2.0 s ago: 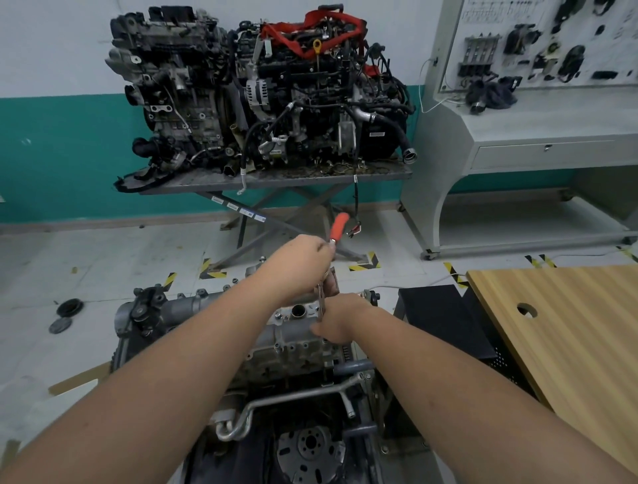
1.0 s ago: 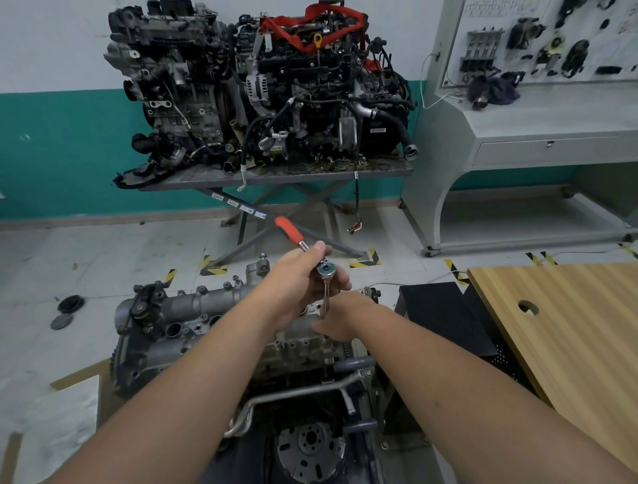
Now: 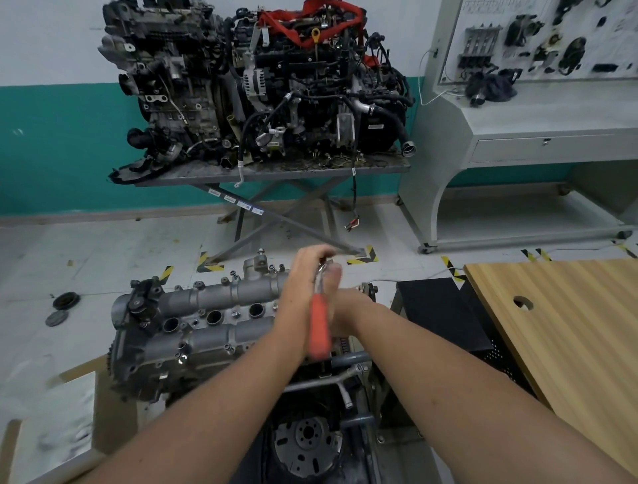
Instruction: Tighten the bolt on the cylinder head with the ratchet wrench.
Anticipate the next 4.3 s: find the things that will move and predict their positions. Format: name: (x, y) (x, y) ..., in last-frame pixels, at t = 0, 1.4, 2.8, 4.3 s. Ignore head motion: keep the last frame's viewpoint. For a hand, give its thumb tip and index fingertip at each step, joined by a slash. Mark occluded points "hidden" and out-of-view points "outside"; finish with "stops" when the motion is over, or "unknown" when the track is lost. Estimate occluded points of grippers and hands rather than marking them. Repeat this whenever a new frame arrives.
left hand: (323, 245)/(339, 249) (320, 239)/(329, 228) (330, 243)/(345, 244) (324, 236)/(345, 237)

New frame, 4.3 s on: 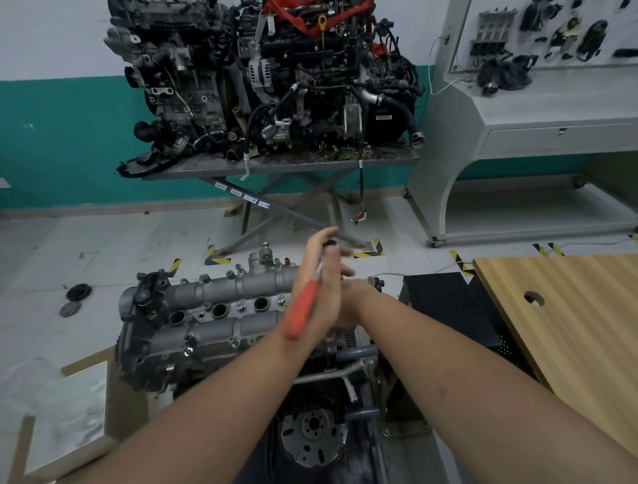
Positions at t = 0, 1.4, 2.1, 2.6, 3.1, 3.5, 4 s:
red-handled ratchet wrench: (314, 282) (326, 282) (331, 228) (317, 282) (316, 230) (354, 231) (300, 273)
left hand: (328, 230)/(351, 230) (327, 233)/(346, 235) (334, 238)/(338, 249) (335, 236)/(353, 239) (327, 226)/(356, 247) (351, 233)/(346, 252) (318, 233)/(340, 232)

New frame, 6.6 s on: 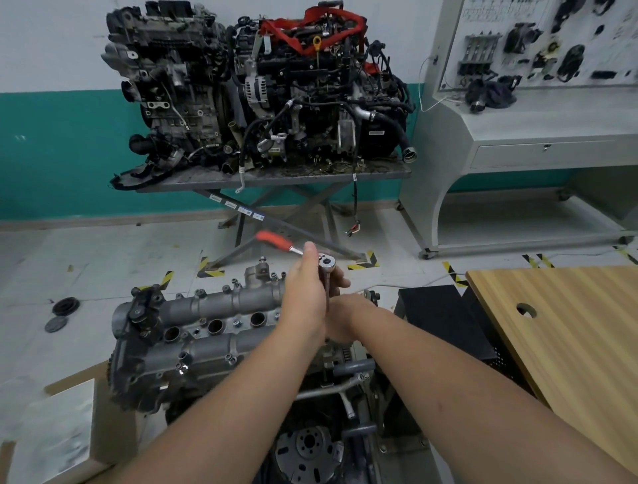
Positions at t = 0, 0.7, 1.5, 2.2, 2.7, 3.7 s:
red-handled ratchet wrench: (297, 251) (348, 246) (295, 252) (366, 275) (293, 253) (309, 300)
left hand: (310, 242)/(335, 262) (348, 250)/(336, 268) (314, 243)/(331, 258) (362, 278)/(342, 287) (307, 243)/(326, 259) (334, 256)/(344, 261)
right hand: (315, 329)/(324, 322) (316, 323)/(330, 322) (314, 322)/(330, 325) (312, 322)/(324, 316) (318, 324)/(323, 315) (321, 311)/(326, 315)

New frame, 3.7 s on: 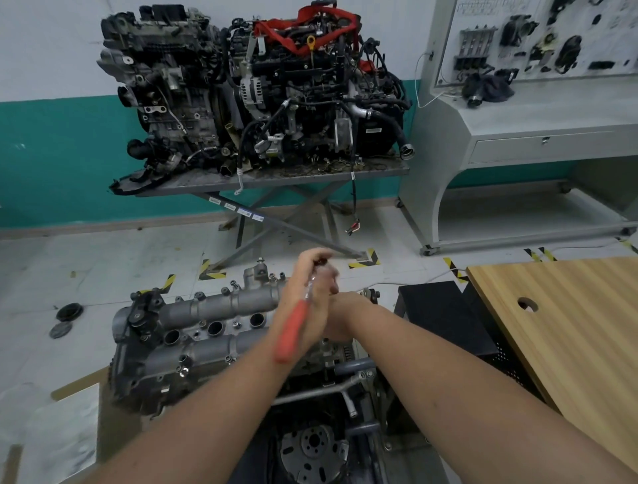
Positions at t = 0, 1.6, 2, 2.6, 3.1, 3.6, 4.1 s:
red-handled ratchet wrench: (305, 299) (290, 252) (327, 247) (316, 305) (285, 255) (293, 261) (272, 239)
left hand: (329, 255)/(340, 260) (301, 241)/(317, 261) (331, 267)/(334, 277) (334, 271)/(336, 261) (312, 249)/(321, 271) (323, 254)/(329, 272) (307, 226)/(322, 250)
right hand: (319, 311)/(325, 314) (318, 323)/(324, 321) (314, 324)/(321, 315) (322, 319)/(324, 326) (306, 329)/(326, 325) (321, 337)/(325, 335) (312, 318)/(316, 319)

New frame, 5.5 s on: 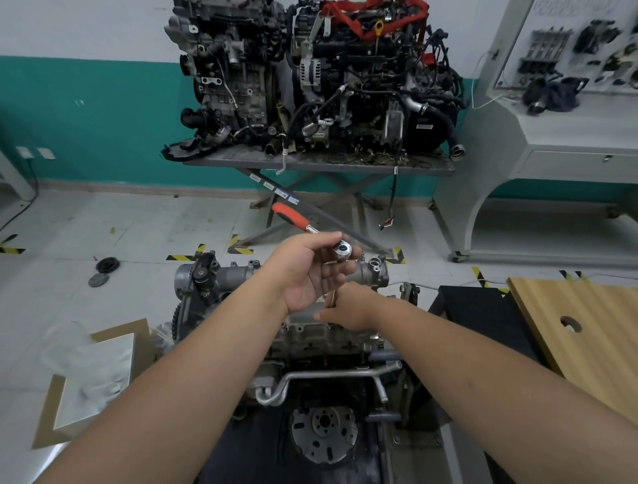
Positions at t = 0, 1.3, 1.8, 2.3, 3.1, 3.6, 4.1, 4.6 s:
red-handled ratchet wrench: (313, 231) (306, 255) (340, 231) (378, 247) (303, 240) (324, 289) (293, 239) (366, 250)
left hand: (342, 237)/(353, 244) (339, 230)/(356, 240) (359, 245)/(356, 254) (336, 207)/(334, 231) (330, 324)/(330, 310) (329, 321)/(326, 298) (328, 322)/(323, 325) (328, 321)/(327, 321)
right hand: (314, 314)/(331, 317) (321, 308)/(330, 320) (334, 297)/(331, 306) (333, 243)/(330, 223) (306, 246)/(310, 265) (296, 263)/(287, 246) (304, 236)/(312, 257) (329, 227)/(324, 227)

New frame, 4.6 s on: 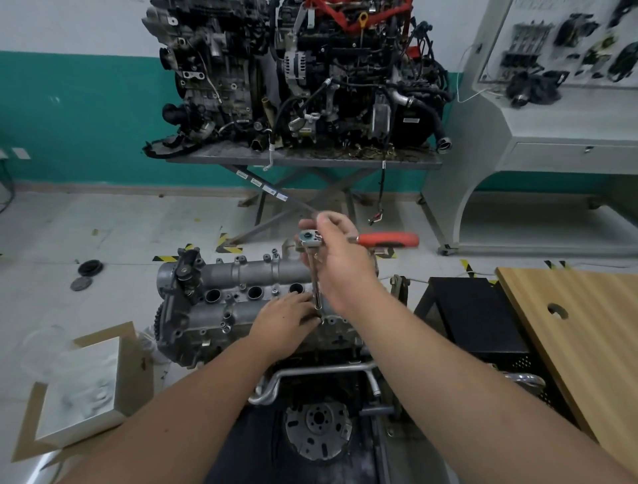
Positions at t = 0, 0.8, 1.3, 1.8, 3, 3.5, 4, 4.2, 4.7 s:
red-handled ratchet wrench: (354, 239) (282, 255) (359, 233) (276, 251) (291, 267) (273, 245) (359, 241) (314, 271) (284, 256)
right hand: (315, 217)/(310, 217) (295, 242)/(287, 217) (316, 219)/(320, 225) (289, 244)/(295, 235) (302, 249)/(295, 240) (286, 238)/(288, 228) (320, 221)/(318, 225) (301, 247)/(293, 228) (293, 249)/(286, 217)

